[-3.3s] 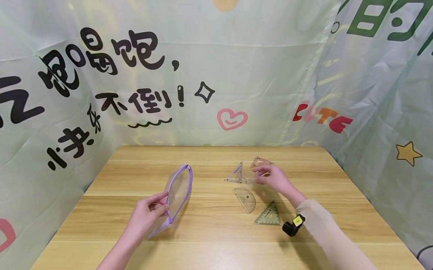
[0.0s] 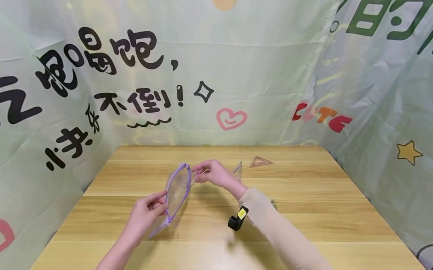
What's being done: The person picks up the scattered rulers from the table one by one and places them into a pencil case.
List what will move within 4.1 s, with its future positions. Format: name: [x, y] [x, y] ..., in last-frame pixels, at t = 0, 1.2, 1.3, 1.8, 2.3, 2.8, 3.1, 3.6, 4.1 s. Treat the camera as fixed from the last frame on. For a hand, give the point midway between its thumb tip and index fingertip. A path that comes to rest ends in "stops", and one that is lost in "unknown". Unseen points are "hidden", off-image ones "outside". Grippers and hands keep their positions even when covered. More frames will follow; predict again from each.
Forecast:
small clear protractor: [185, 180] [173, 195] stops
right hand: [197, 175] [188, 179] [189, 179] [190, 179] [194, 176] [199, 176] [202, 174] [207, 171] [213, 169]

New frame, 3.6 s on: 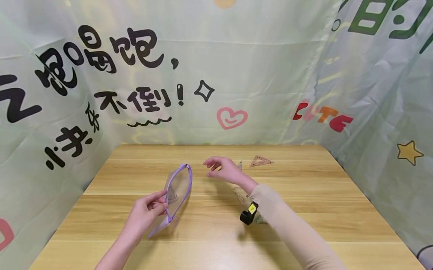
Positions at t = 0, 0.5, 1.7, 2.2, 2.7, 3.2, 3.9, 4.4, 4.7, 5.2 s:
purple mesh pencil case: [175, 196] [175, 196] [175, 192] [176, 189] [172, 189] stops
small clear protractor: [172, 195] [171, 194] [172, 191] [172, 189] [168, 188] stops
left hand: [169, 201] [169, 200] [167, 195] [165, 193] stops
right hand: [208, 170] [213, 169] [224, 164] [230, 161] [235, 159] [242, 155] [250, 154] [255, 157] [256, 158] [258, 160]

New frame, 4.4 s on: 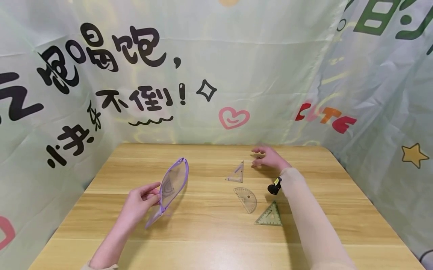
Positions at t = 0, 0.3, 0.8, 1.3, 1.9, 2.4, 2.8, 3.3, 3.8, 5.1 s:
right hand: [256, 157] [258, 159] [260, 160] [263, 161] [262, 162] [263, 162] [264, 163] [261, 162] [260, 161] [262, 164]

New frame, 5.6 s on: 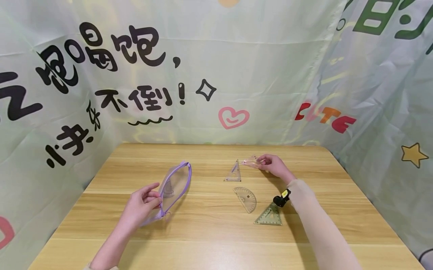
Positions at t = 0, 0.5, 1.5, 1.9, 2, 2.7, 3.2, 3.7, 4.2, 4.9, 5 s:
pink triangle ruler: [253, 163] [250, 161] [233, 161] [229, 163] [227, 163] [217, 167] [213, 173] [205, 175] [196, 174] [189, 177] [188, 177]
right hand: [262, 165] [260, 164] [242, 163] [238, 164] [237, 165] [226, 169] [222, 173] [213, 175] [207, 174] [198, 176] [198, 176]

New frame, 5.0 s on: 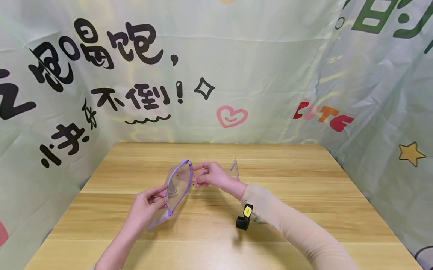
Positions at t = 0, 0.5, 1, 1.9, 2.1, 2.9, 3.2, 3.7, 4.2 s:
pink triangle ruler: [186, 176] [182, 179] [180, 185] stops
right hand: [196, 175] [193, 176] [191, 177] [195, 176] [196, 176] [202, 176] [206, 175] [214, 174] [223, 172]

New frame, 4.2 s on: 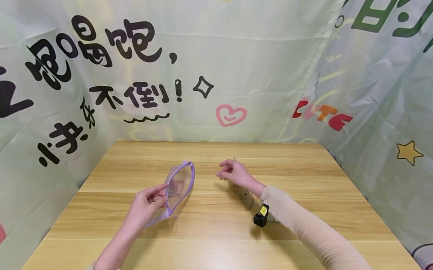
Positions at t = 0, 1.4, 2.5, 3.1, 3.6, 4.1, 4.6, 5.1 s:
right hand: [222, 171] [234, 167] [232, 173] stops

